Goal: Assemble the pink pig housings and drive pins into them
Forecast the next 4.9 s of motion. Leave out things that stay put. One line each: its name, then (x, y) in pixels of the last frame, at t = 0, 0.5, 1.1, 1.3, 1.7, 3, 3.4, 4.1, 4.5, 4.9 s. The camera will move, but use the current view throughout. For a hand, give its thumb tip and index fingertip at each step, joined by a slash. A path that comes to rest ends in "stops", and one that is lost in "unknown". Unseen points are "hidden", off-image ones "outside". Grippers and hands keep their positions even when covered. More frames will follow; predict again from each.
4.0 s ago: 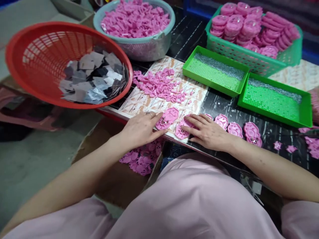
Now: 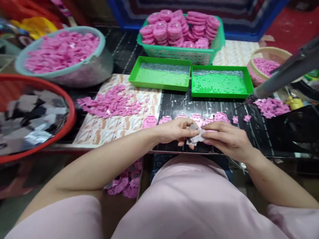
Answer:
bunch of grey foil squares: (196, 133) (209, 134) (211, 130) (212, 130) (213, 138) (185, 130) (179, 132) (179, 133) (179, 134) (184, 135)
grey foil square: hidden (242, 126) (229, 128) stops
dark foil square: hidden hidden hidden hidden hidden (203, 132) (189, 140) (189, 138) (194, 132) hidden
small pink plastic part: (235, 119) (235, 119) (243, 117) (245, 117) stops
left hand: (206, 133)/(199, 133) (220, 131)/(208, 132) (222, 129)/(211, 130) (222, 130)/(213, 130) (224, 144)/(214, 138) (189, 135)/(191, 126) (186, 136)/(182, 135) (181, 136)/(180, 136) (183, 136)/(180, 136) (187, 141)/(188, 138)
right hand: (209, 141)/(204, 137) (243, 135)/(246, 127) (238, 125)/(233, 120) (241, 125)/(238, 121) (224, 147)/(219, 143) (204, 137)/(204, 129) (200, 134)/(200, 131) (196, 143)/(196, 138) (205, 135)/(203, 131) (192, 136)/(193, 133)

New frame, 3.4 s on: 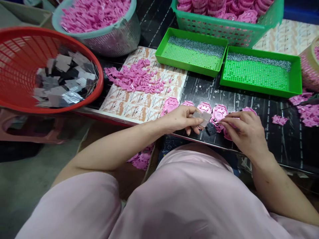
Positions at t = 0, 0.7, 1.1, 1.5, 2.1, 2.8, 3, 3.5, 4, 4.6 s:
bunch of grey foil squares: (202, 119) (200, 120) (200, 120) (206, 123) (186, 115) (199, 119) (198, 119) (181, 132) hidden hidden
dark foil square: (211, 129) (211, 127) (218, 121) hidden hidden hidden hidden hidden hidden hidden
left hand: (210, 124)/(203, 122) (203, 124)/(200, 123) (204, 124)/(200, 123) (209, 129)/(209, 127) (188, 118)/(187, 115) (197, 121)/(194, 120) (197, 122)/(197, 118) (184, 130)/(184, 121) (139, 113)/(144, 112) (80, 76)/(81, 75)
right hand: (221, 125)/(222, 123) (214, 134)/(216, 129) (226, 128)/(225, 123) (215, 125)/(216, 122) (203, 116)/(204, 114) (220, 126)/(224, 120) (218, 127)/(218, 120) (192, 136)/(187, 132) (188, 125)/(191, 118) (199, 127)/(199, 119)

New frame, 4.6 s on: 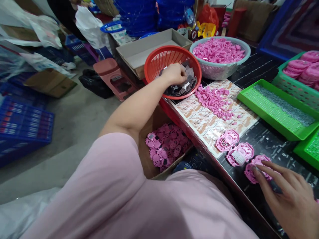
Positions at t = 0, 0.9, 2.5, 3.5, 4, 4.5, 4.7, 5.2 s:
left hand: (185, 81)/(186, 80) (229, 141)/(228, 140) (314, 177)/(313, 178) outside/(318, 218) outside/(318, 227) outside/(318, 227) outside/(318, 226) outside/(317, 223)
right hand: (258, 177)/(258, 168) (278, 194)/(280, 188) unknown

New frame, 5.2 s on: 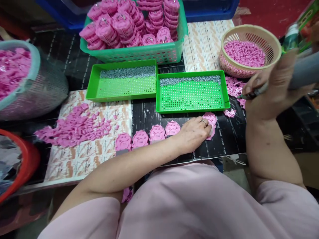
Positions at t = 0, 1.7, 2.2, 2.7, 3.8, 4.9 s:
grey electric screwdriver: (297, 74) hidden hidden (274, 119) (272, 72) (272, 131)

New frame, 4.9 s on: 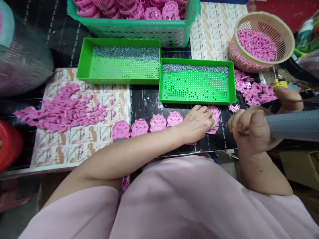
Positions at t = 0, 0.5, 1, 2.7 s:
grey electric screwdriver: (289, 125) (286, 126) (304, 65) hidden
left hand: (211, 125)/(207, 125) (210, 126)/(207, 125) (213, 125)/(211, 125) (215, 132)/(214, 116)
right hand: (252, 112)/(244, 132) (242, 117)/(250, 110) (267, 55)/(276, 63) unknown

